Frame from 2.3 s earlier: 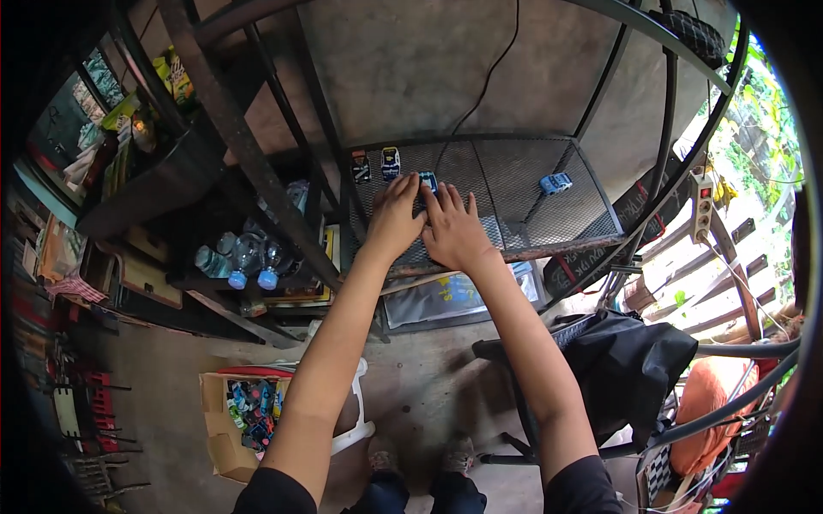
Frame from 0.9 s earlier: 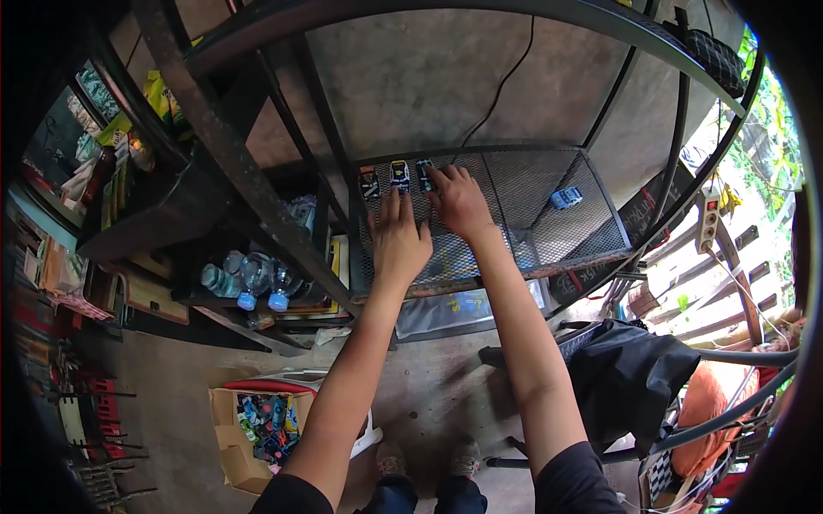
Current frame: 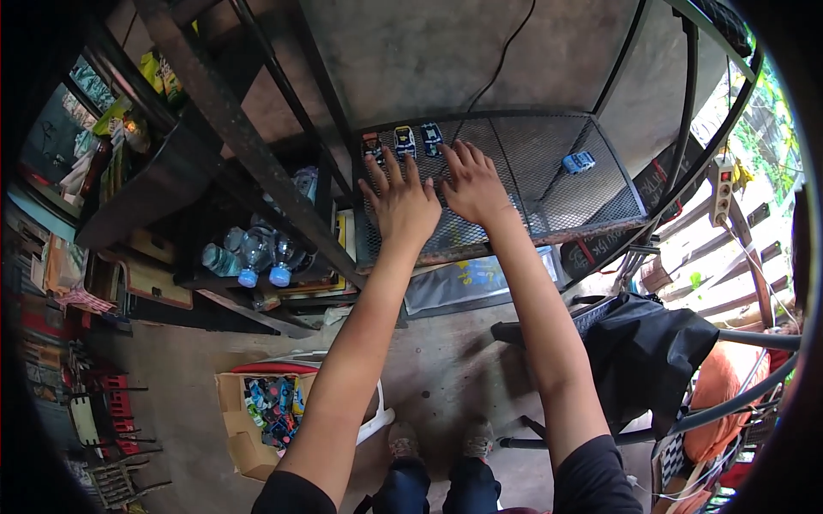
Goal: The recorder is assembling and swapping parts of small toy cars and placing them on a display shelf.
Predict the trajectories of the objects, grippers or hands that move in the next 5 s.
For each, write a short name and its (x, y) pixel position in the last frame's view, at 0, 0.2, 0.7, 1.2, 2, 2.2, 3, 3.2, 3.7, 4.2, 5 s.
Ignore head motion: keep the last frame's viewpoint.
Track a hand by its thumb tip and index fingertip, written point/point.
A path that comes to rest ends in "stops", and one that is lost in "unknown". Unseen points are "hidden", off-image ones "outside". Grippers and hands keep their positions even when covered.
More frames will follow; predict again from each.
left hand: (423, 182)/(403, 154) (424, 181)/(407, 153) (427, 175)/(405, 146) (415, 177)/(386, 151) (422, 180)/(407, 150) (421, 177)/(405, 147) (418, 181)/(386, 155) (419, 181)/(388, 154) (421, 232)/(395, 198) (445, 302)/(422, 257) (278, 475)/(284, 419)

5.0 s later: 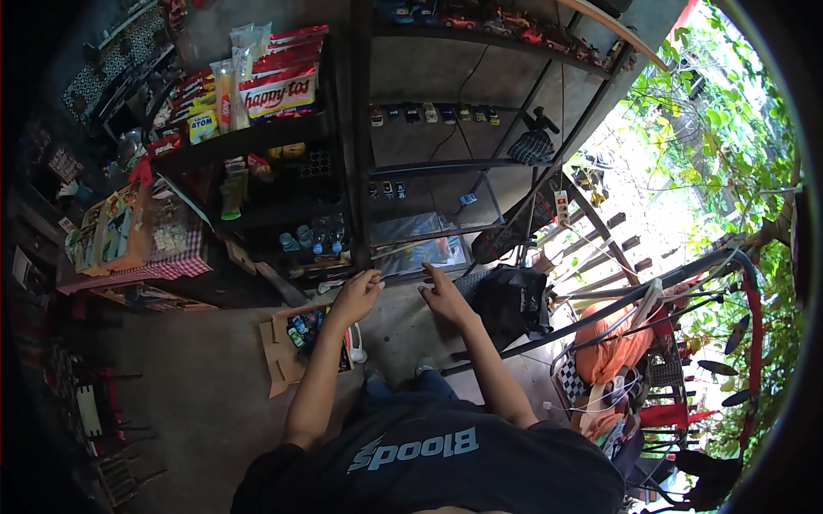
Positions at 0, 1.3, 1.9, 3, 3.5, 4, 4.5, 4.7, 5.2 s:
light blue toy car: (468, 199) (468, 199) (468, 199) (456, 228) (484, 238) (487, 237) (482, 241) (482, 236) (510, 199)
left hand: (381, 284)/(378, 272) (452, 258)/(447, 251) (433, 224)/(430, 214) (437, 248)/(430, 229) (468, 254)/(467, 232) (469, 251)/(466, 229) (464, 266)/(459, 244) (465, 258)/(462, 237) (496, 212)/(490, 195)
right hand: (420, 290)/(424, 261) (487, 265)/(493, 245) (464, 228)/(477, 204) (459, 236)/(457, 224) (491, 249)/(485, 228) (487, 254)/(483, 222) (481, 253)/(483, 215) (485, 250)/(486, 213) (502, 223)/(500, 190)

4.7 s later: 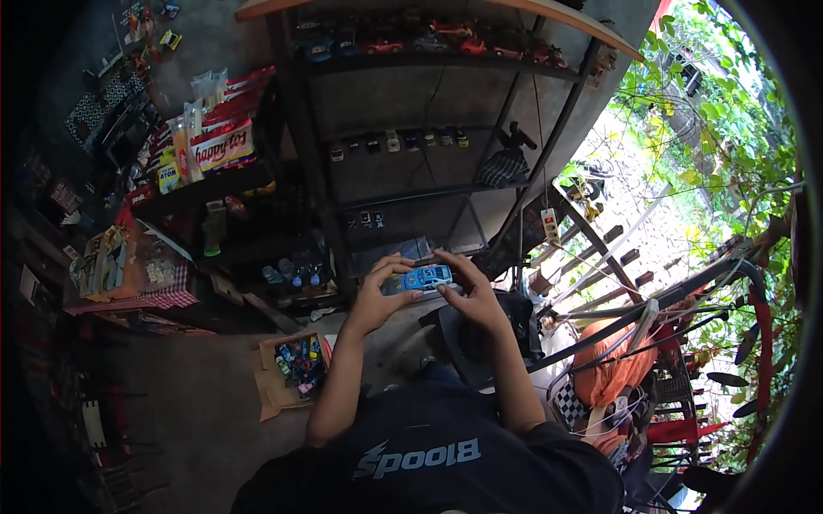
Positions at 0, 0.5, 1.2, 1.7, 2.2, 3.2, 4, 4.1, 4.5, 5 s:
light blue toy car: (427, 278) (470, 229) (465, 198) (469, 197) hidden hidden (305, 301) (302, 300) (288, 297) (293, 297)
black checked cloth: (503, 167) (503, 167) (495, 173) (504, 173) (479, 205) (334, 295) (334, 310) (333, 306) (324, 310) (331, 308)
left hand: (417, 297)/(414, 276) (454, 246)/(448, 227) (443, 201)/(437, 197) (448, 198)/(443, 196) (458, 198)/(457, 193) (321, 292)/(318, 274) (318, 298)/(317, 279) (319, 303)/(319, 282) (303, 295)/(301, 277) (311, 295)/(309, 276)
right hand: (438, 289)/(437, 250) (461, 258)/(458, 221) (486, 198)/(488, 163) (505, 183)/(503, 163) (474, 236)/(484, 197) (344, 311)/(327, 276) (340, 323)/(328, 289) (338, 320)/(325, 285) (329, 322)/(315, 287) (336, 320)/(322, 284)

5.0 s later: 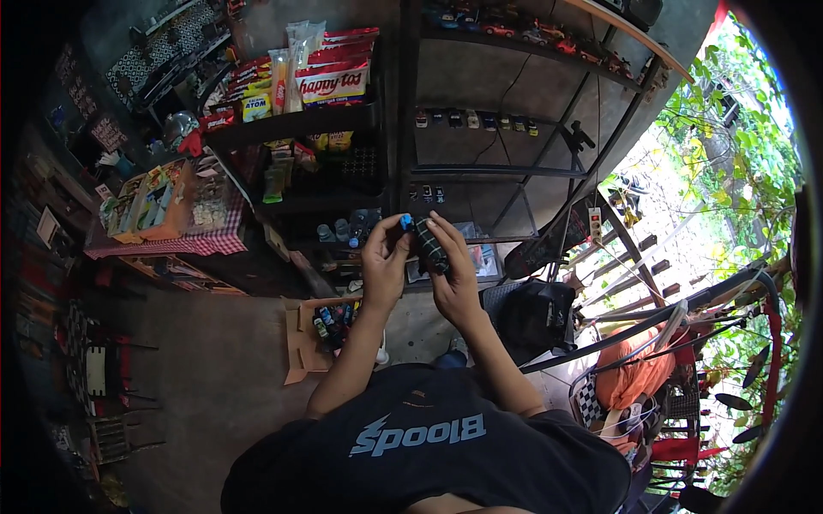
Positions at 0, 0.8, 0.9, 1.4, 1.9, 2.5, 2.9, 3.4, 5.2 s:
light blue toy car: (406, 224) (411, 234) (416, 233) (401, 230) (416, 253) (397, 240) (425, 241) (419, 227) (411, 237)
black checked cloth: (430, 247) (434, 251) (437, 251) (426, 256) (451, 250) (433, 263) (454, 243) (448, 247) (439, 246)
left hand: (410, 233)/(407, 216) (418, 245)/(409, 226) (421, 252)/(414, 226) (406, 244)/(400, 232) (422, 256)/(423, 232) (411, 249)/(386, 222) (423, 250)/(413, 231) (425, 242)/(414, 224) (416, 249)/(407, 230)
right hand: (428, 261)/(427, 221) (427, 266)/(432, 226) (430, 265)/(436, 224) (427, 266)/(433, 228) (460, 266)/(449, 227) (437, 274)/(431, 235) (449, 254)/(453, 223) (447, 262)/(450, 225) (438, 268)/(442, 225)

